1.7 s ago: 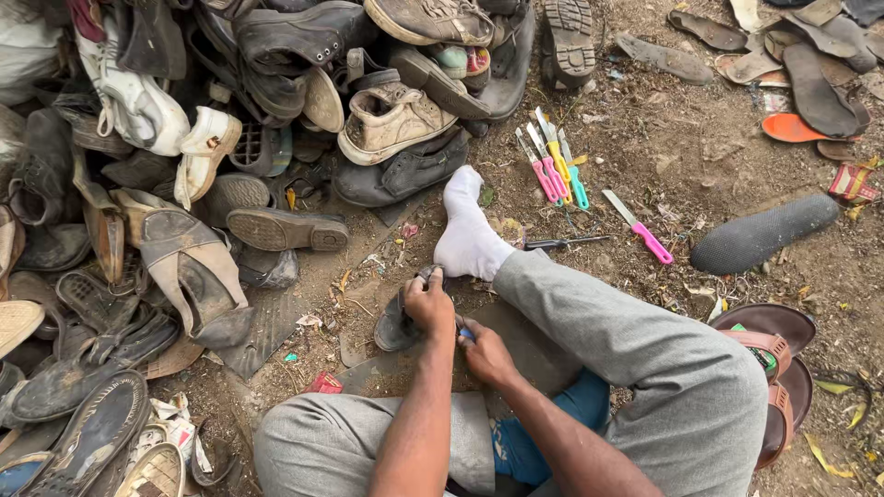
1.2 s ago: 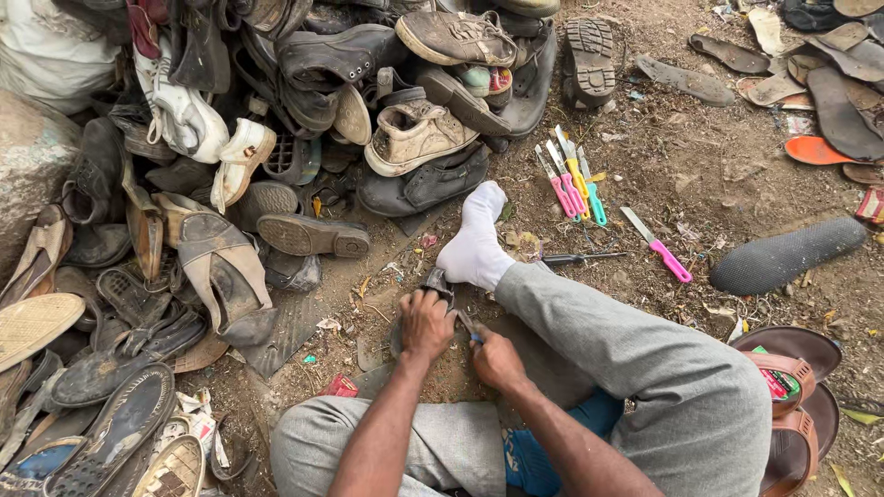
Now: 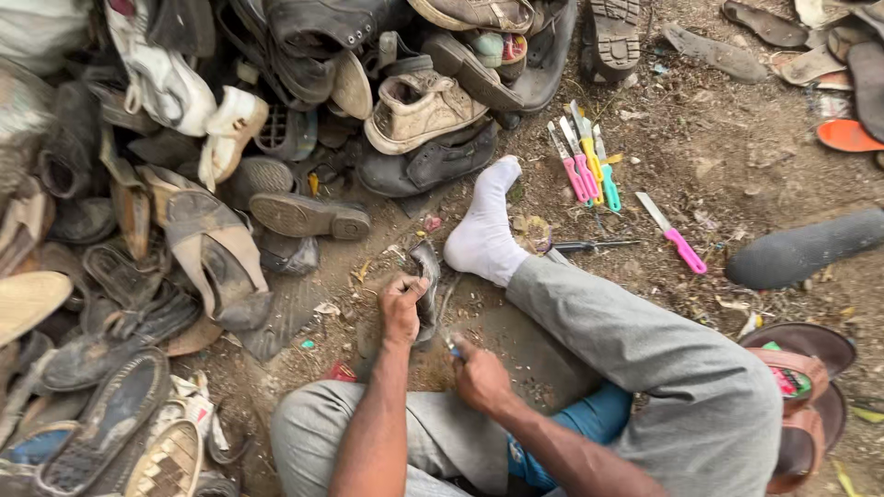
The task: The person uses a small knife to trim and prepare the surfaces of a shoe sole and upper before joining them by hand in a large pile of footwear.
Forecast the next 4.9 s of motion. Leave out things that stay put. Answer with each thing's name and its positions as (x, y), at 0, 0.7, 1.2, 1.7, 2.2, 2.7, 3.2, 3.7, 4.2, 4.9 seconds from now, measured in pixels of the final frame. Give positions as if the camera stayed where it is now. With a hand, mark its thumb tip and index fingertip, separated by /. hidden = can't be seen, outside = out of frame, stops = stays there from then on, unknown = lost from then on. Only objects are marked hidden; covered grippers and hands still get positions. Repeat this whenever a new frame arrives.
blue-handled knife: (453, 348) (442, 395) (452, 392) hidden hidden hidden (442, 342) (500, 354) (804, 135) (557, 284)
small dusty black shoe (upper): (425, 287) (419, 293) (415, 294) (409, 290) (404, 297) (392, 347) (392, 369) (334, 393) hidden hidden
left hand: (425, 285)/(422, 294) (413, 280)/(414, 282) (407, 271)/(415, 278) (421, 303)/(407, 305) (422, 305)/(407, 311) (404, 339)/(404, 371) (404, 365)/(407, 384) (339, 392)/(326, 387) (484, 366)/(483, 383) (311, 404)/(326, 390)
right hand: (458, 360)/(455, 342) (437, 420)/(442, 405) (447, 414)/(450, 407) (439, 287)/(437, 280) (442, 312)/(440, 306) (434, 340)/(436, 333) (454, 353)/(460, 352) (504, 383)/(500, 345) (658, 233)/(671, 210) (544, 290)/(555, 267)

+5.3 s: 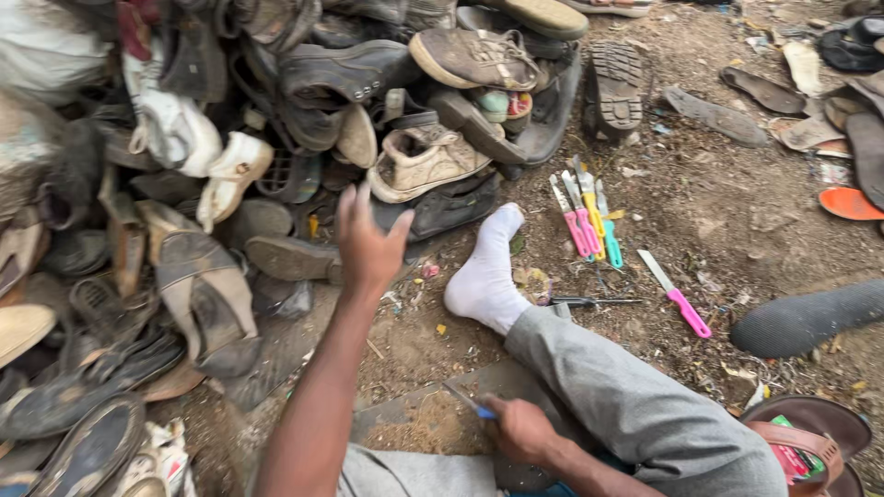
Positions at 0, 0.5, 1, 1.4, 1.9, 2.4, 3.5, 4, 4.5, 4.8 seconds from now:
blue-handled knife: (472, 405) (481, 374) (471, 395) stops
cream sneaker (upper): (427, 162) (391, 224) (446, 328) (416, 359) (415, 371) (420, 388) (410, 349) (444, 382) (426, 397) (479, 419)
cream waffle-pattern sneaker sole: hidden hidden hidden hidden hidden hidden (390, 287) (344, 318) (303, 306) (283, 296)
left hand: (410, 213)/(365, 180) (369, 256)/(374, 256) (405, 386)/(388, 373) (454, 384)/(381, 320) (450, 378)/(377, 355) (423, 397)/(369, 353) (360, 234)/(367, 258) (263, 280)/(268, 299) (298, 305)/(307, 315) (273, 293)/(284, 306)
right hand: (486, 419)/(479, 402) (486, 399)/(482, 377) (485, 305)/(468, 287) (433, 359)/(423, 337) (431, 345)/(428, 352) (440, 330)/(433, 350) (435, 377)/(432, 370) (489, 433)/(493, 417) (477, 462)/(493, 451) (541, 467)/(546, 453)

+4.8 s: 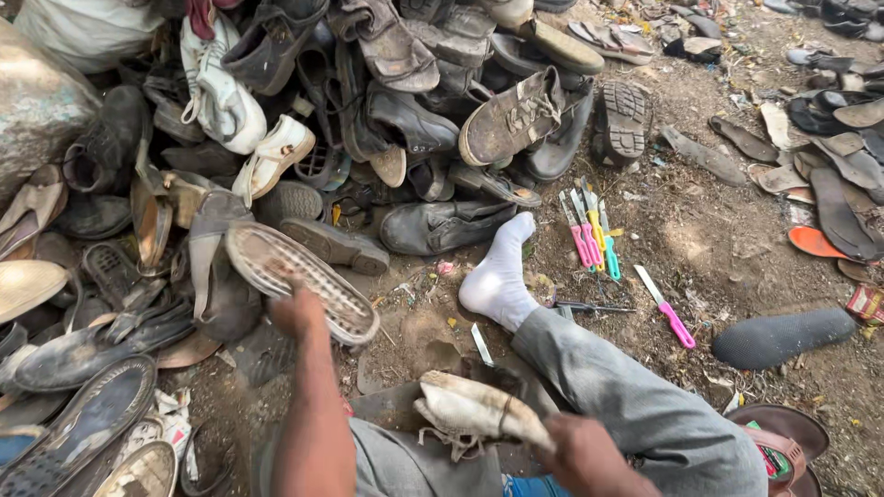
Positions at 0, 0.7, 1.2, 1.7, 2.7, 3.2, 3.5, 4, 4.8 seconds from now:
blue-handled knife: (482, 347) (482, 347) (482, 347) (477, 372) (457, 343) (457, 343) (470, 369) (468, 357) (443, 366)
cream waffle-pattern sneaker sole: (301, 282) (323, 303) (340, 328) outside hidden hidden hidden hidden hidden
small black strap shoe (upper): (300, 276) (300, 276) (300, 276) (300, 276) (379, 361) (391, 361) (383, 345) stops
dark scrap of shoe material: (500, 381) (467, 362) hidden hidden hidden hidden hidden hidden hidden
left hand: (293, 277)/(299, 292) (304, 290)/(316, 292) (317, 319)/(334, 327) outside (449, 395)/(434, 386) (428, 377)/(429, 371) (431, 335)/(421, 334) (444, 330)/(437, 329) (431, 320)/(423, 325)
right hand: (541, 454)/(546, 441) (474, 372)/(490, 333) (702, 248)/(694, 243) (482, 390)/(492, 363) (472, 386)/(460, 354) (467, 357)/(463, 341) (475, 404)/(486, 389) (481, 374)/(483, 383) (448, 381)/(448, 384)

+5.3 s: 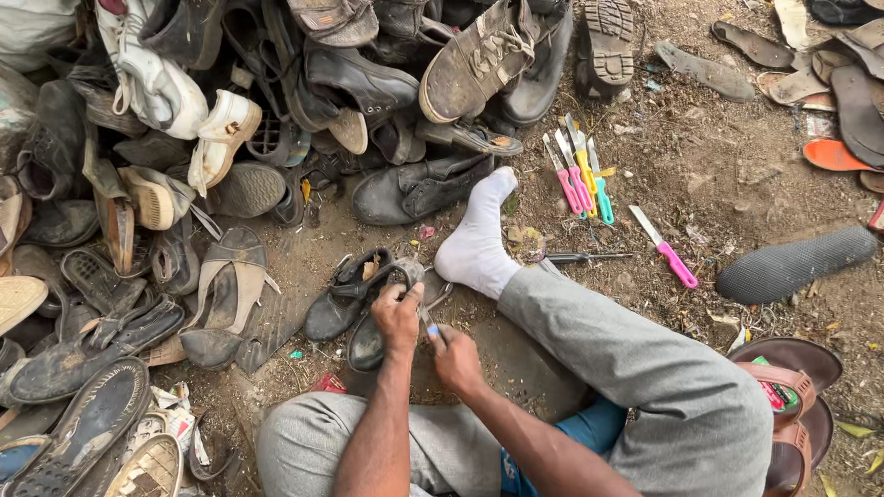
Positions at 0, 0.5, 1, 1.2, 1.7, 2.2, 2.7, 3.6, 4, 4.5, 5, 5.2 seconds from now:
blue-handled knife: (430, 327) (426, 351) (431, 353) (434, 341) (451, 319) (451, 360) (470, 355) (521, 319) (476, 342) (470, 363) (461, 385) (476, 337)
small black strap shoe (upper): (387, 318) (401, 291) (403, 300) (411, 290) (419, 280) (417, 289) (404, 295) (424, 288) (426, 289) (425, 295) (405, 299) (395, 291)
left hand: (417, 283)/(412, 291) (415, 285)/(398, 286) (415, 340)/(402, 335) (423, 322)/(413, 325) (441, 302)/(435, 304) (424, 297)/(426, 298) (395, 308)/(398, 298) (459, 305)/(439, 308) (456, 306)/(448, 308) (445, 307)/(444, 309) (419, 309)/(416, 308) (409, 315)/(394, 309)
right hand: (433, 333)/(431, 330) (431, 359)/(430, 357) (436, 358)/(436, 356) (436, 348)/(436, 346) (449, 323)/(452, 322) (450, 369)/(456, 373) (463, 364)/(470, 357) (526, 321)/(525, 335) (481, 351)/(486, 361) (469, 376)/(473, 375) (463, 401)/(467, 401) (480, 356)/(481, 351)

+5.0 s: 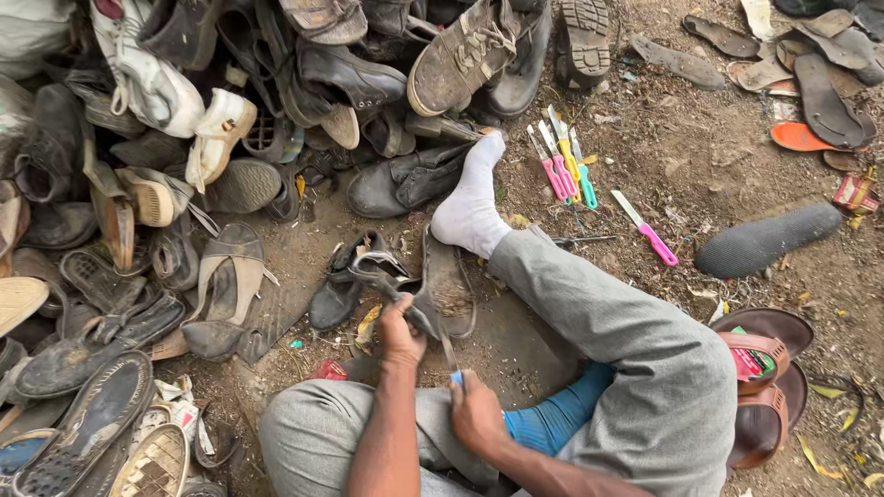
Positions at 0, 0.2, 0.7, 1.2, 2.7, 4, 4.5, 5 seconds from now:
blue-handled knife: (452, 364) (464, 316) (452, 291) (422, 320) (473, 314) (472, 327) (493, 283) (462, 304)
small black strap shoe (upper): (394, 287) (384, 279) (370, 272) (367, 289) (359, 307) hidden hidden hidden
dark grey shoe sole: (447, 283) (447, 283) (447, 283) (447, 283) (428, 273) (439, 302) (424, 306) hidden
left hand: (408, 296)/(405, 296) (398, 303)/(384, 298) (415, 277)/(409, 287) (391, 284)/(392, 294) (466, 328)/(424, 284) (435, 225)/(422, 221) (413, 323)/(422, 329) (226, 308)/(221, 298)
right hand: (455, 381)/(459, 382) (469, 336)/(470, 332) (458, 302)/(456, 285) (446, 342)/(428, 316) (492, 327)/(479, 311) (485, 341)/(477, 324) (502, 302)/(501, 283) (477, 322)/(472, 301)

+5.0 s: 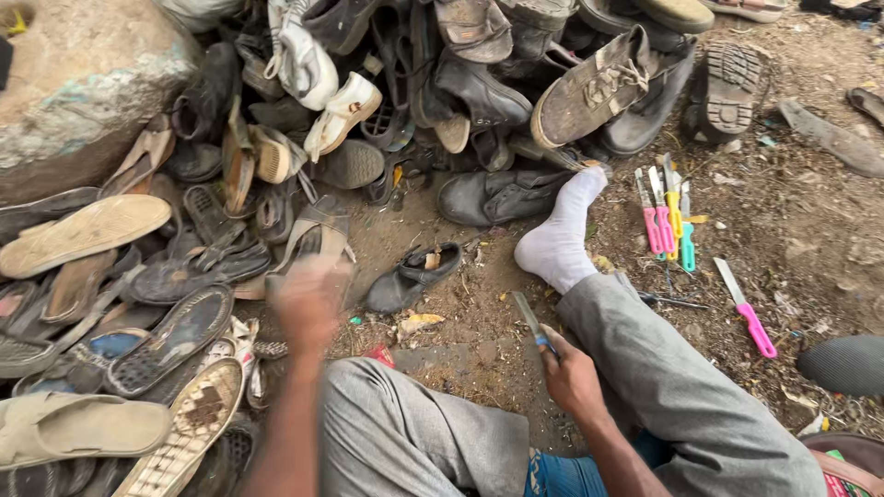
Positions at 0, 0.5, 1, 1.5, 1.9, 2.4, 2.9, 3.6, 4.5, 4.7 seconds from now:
blue-handled knife: (535, 327) (539, 323) (535, 324) (525, 322) (509, 294) (504, 287) (510, 304) (491, 333) (507, 361) (504, 387)
small black buckle shoe: (412, 279) (434, 264) (449, 269) (494, 287) (495, 288) (493, 282) (499, 283) (500, 287) (521, 304) (527, 311)
left hand: (330, 268)/(328, 259) (442, 279)/(429, 279) (438, 297)/(431, 281) (486, 307)/(482, 302) (488, 302)/(485, 311) (487, 302)/(482, 312) (494, 302)/(484, 303) (491, 297)/(485, 301) (516, 297)/(514, 305) (514, 290)/(514, 296)
right hand: (545, 349)/(545, 327) (548, 348)/(550, 328) (544, 347)/(546, 324) (538, 351)/(537, 326) (527, 301)/(520, 303) (529, 322)/(517, 290) (517, 319)/(512, 309) (491, 339)/(490, 334) (505, 368)/(508, 357) (500, 398)/(512, 379)

